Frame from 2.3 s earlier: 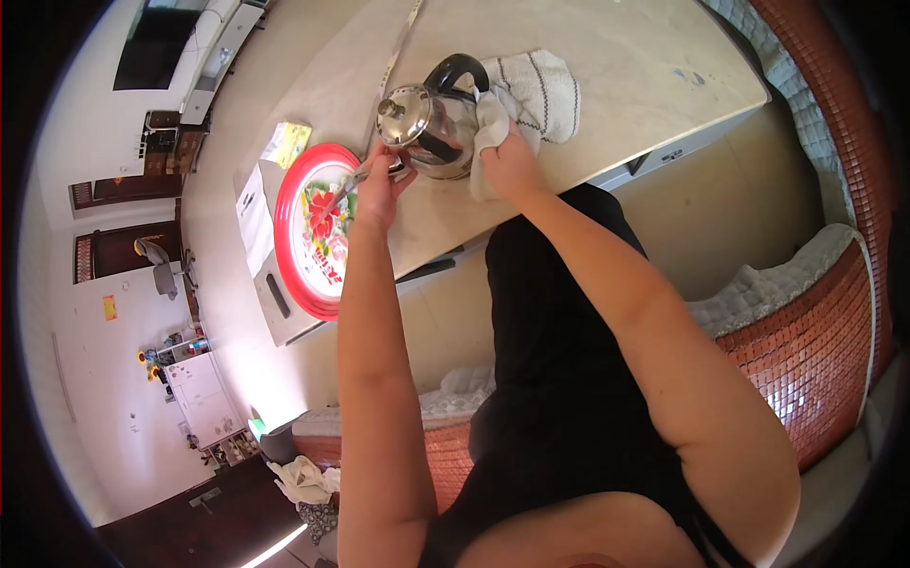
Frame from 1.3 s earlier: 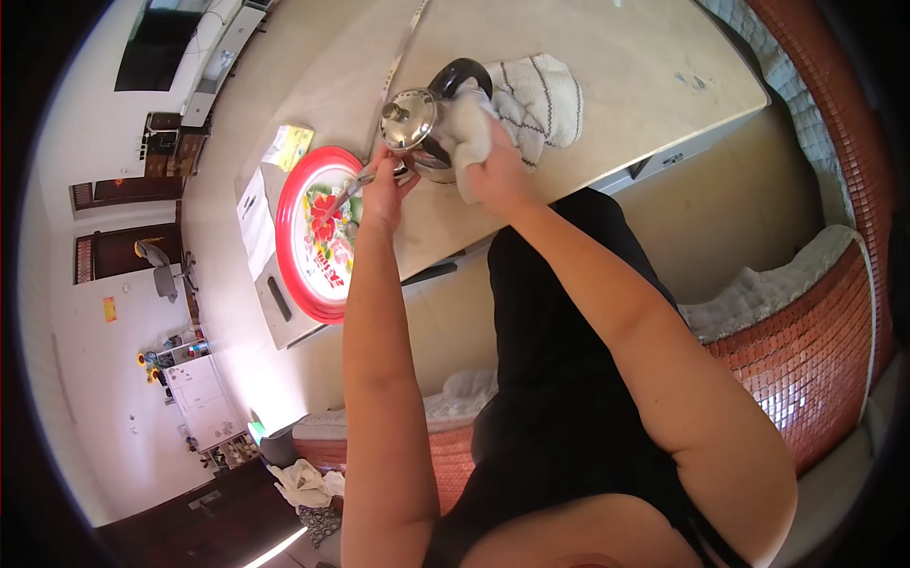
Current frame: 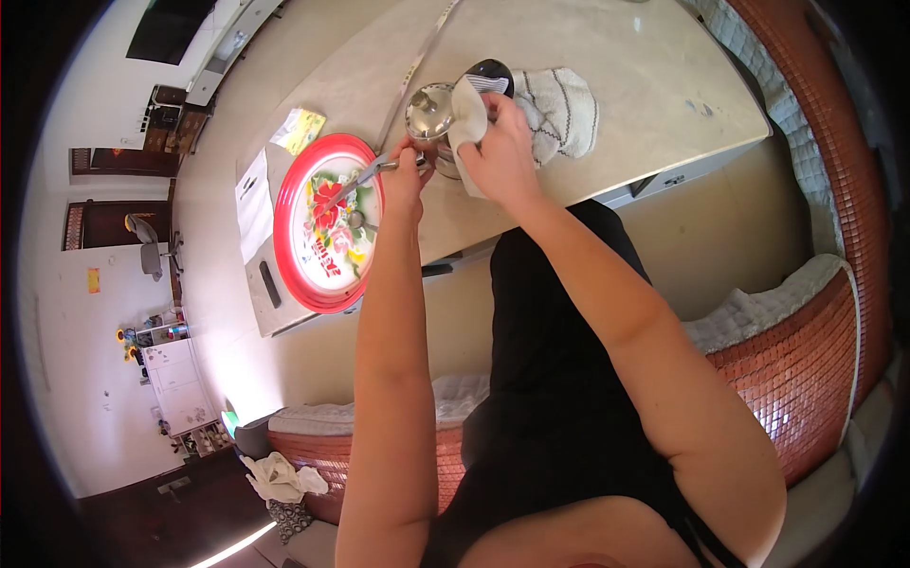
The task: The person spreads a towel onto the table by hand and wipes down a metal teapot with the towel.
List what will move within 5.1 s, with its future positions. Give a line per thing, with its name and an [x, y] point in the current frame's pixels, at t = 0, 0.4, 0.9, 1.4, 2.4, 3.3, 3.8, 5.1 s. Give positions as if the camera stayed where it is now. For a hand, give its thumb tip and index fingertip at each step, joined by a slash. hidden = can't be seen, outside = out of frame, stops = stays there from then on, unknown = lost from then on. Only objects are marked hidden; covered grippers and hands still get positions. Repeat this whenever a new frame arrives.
steel teapot with black handle: [444, 122] [449, 119] [441, 125] [450, 124] [451, 141] [452, 135] [456, 133] [465, 151]
small white wiping towel: [468, 121] [489, 136] [481, 127] [489, 123] [580, 116] [517, 119] [518, 122] [528, 172]
left hand: [413, 148]/[425, 142] [413, 148]/[422, 133] [411, 150]/[419, 148] [413, 147]/[422, 143] [398, 141]/[411, 153] [400, 140]/[411, 143] [402, 140]/[409, 142] [412, 124]/[410, 131]
right hand: [465, 140]/[466, 116] [473, 151]/[480, 124] [472, 107]/[474, 105] [488, 117]/[494, 116] [578, 107]/[577, 99] [503, 119]/[506, 102] [505, 111]/[503, 102] [519, 162]/[512, 133]

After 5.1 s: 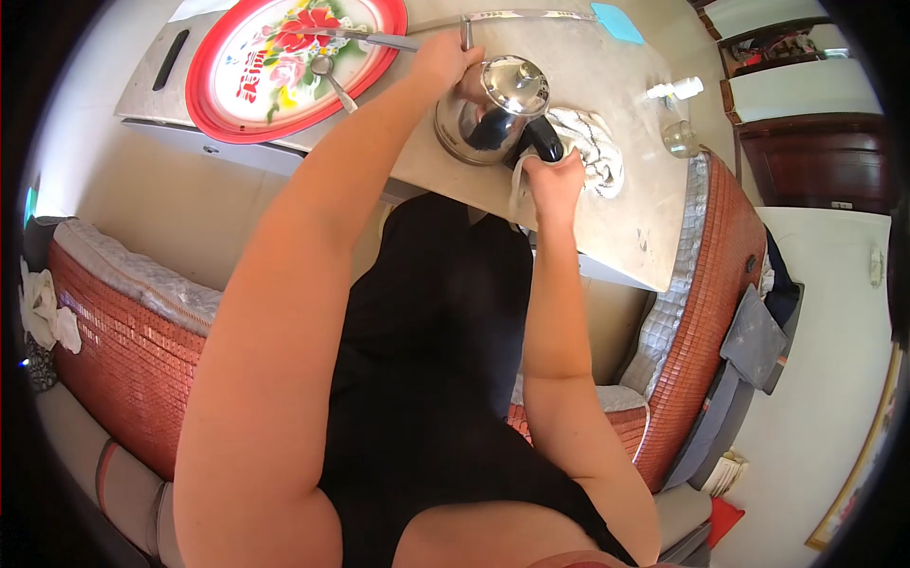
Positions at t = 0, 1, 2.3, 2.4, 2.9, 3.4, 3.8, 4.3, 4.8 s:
small white wiping towel: [526, 177] [503, 184] [539, 140] [536, 143] [525, 136] [542, 167] [526, 144] [523, 135] [536, 159]
left hand: [482, 52]/[466, 52] [451, 41]/[442, 48] [518, 173]/[508, 161] [520, 179]/[510, 165] [510, 172]/[506, 162] [507, 168]/[499, 165] stops
right hand: [531, 166]/[544, 142] [511, 174]/[528, 162] [520, 125]/[526, 130] [519, 122]/[517, 129] [508, 120]/[521, 122] [544, 178]/[540, 147] [540, 156]/[515, 124] [525, 151]/[514, 126] [532, 168]/[530, 149]

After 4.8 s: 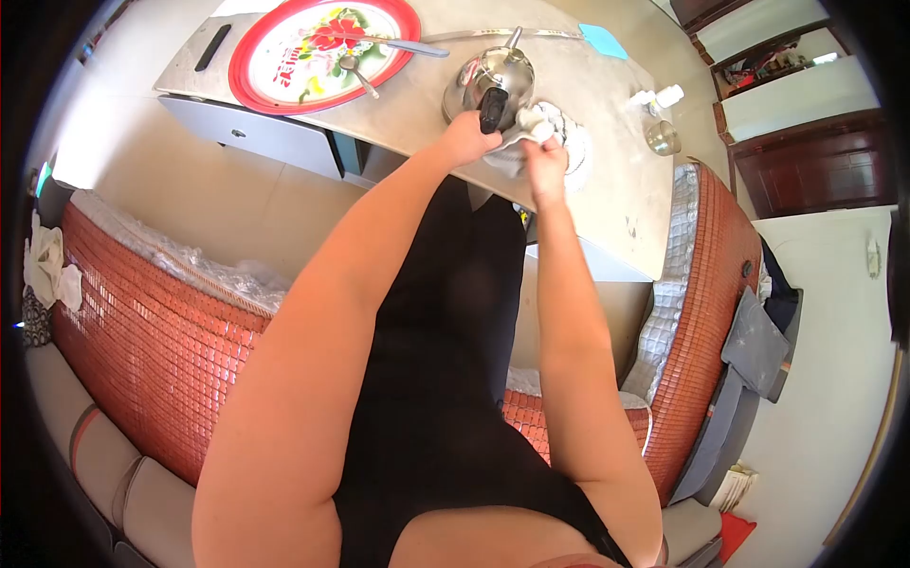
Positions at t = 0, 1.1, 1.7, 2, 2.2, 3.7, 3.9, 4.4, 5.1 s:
steel teapot with black handle: [489, 88] [486, 87] [501, 87] [506, 86] [506, 84] [507, 81] [503, 79] [510, 72] [509, 70]
small white wiping towel: [523, 135] [514, 149] [507, 134] [505, 143] [523, 120] [526, 123] [525, 149] [511, 112] [517, 91]
left hand: [500, 139]/[492, 138] [501, 138]/[491, 137] [504, 136]/[499, 135] [503, 136]/[498, 132] [504, 141]/[499, 134] [513, 139]/[505, 121] [530, 132]/[518, 110] [484, 86]/[473, 67] [510, 52]/[513, 34]
right hand: [520, 142]/[519, 128] [513, 160]/[512, 139] [496, 147]/[497, 132] [507, 160]/[504, 141] [519, 138]/[520, 111] [525, 129]/[523, 114] [528, 163]/[522, 149] [495, 150]/[505, 117] [495, 119]/[510, 91]

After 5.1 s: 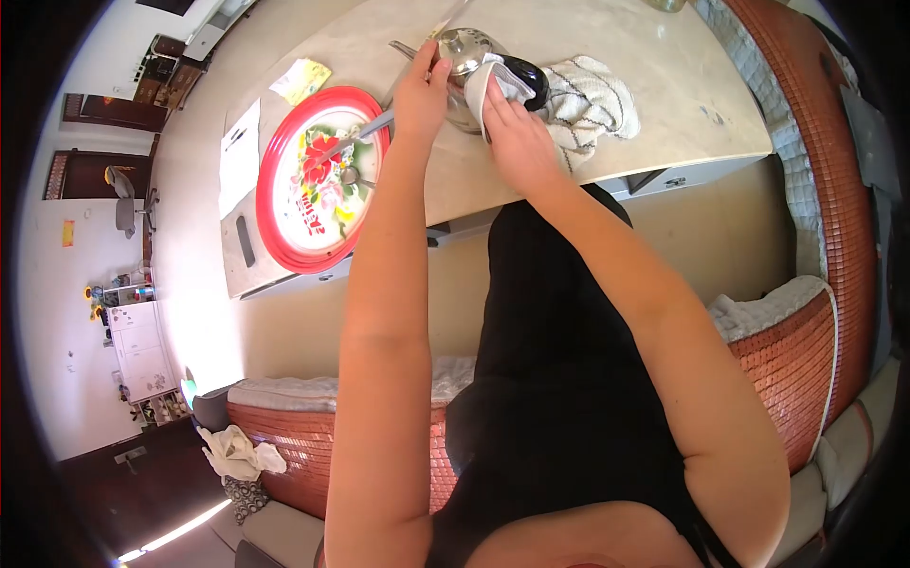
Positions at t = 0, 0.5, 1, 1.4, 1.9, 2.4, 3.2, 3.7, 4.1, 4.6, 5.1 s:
small white wiping towel: [492, 88] [508, 157] [557, 139] [585, 144] [498, 93] [497, 99] [513, 97] [504, 100] [518, 109] [529, 122] [532, 116]
right hand: [499, 131]/[485, 95] [514, 161]/[512, 147] [598, 130]/[573, 96] [609, 122]/[600, 105] [484, 122]/[485, 109] [477, 130]/[477, 110] [489, 127]/[492, 107] [484, 127]/[478, 105] [497, 139]/[498, 120] [496, 151]/[508, 128] [494, 143]/[517, 113]

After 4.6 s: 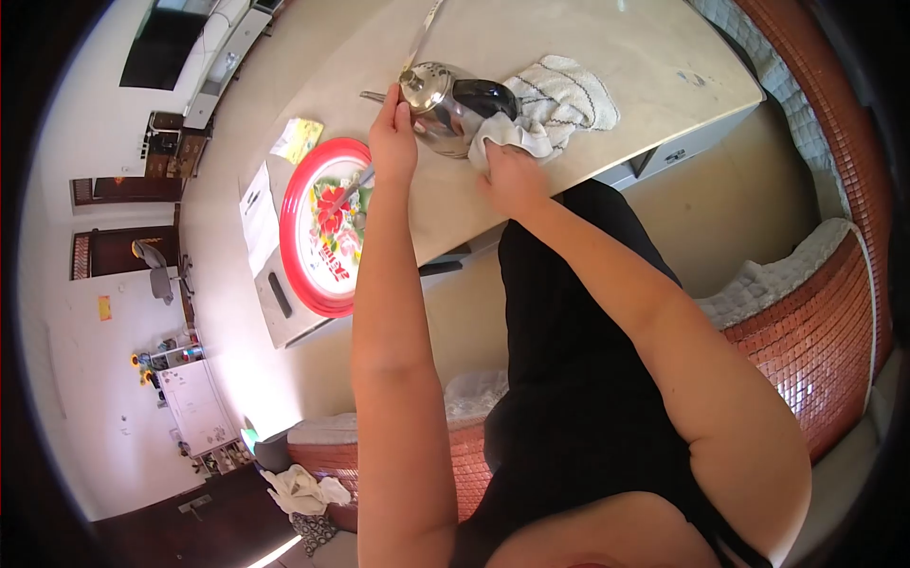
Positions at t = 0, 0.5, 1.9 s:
right hand: [482, 173]/[489, 148] [480, 165]/[496, 130] [471, 159]/[476, 144]

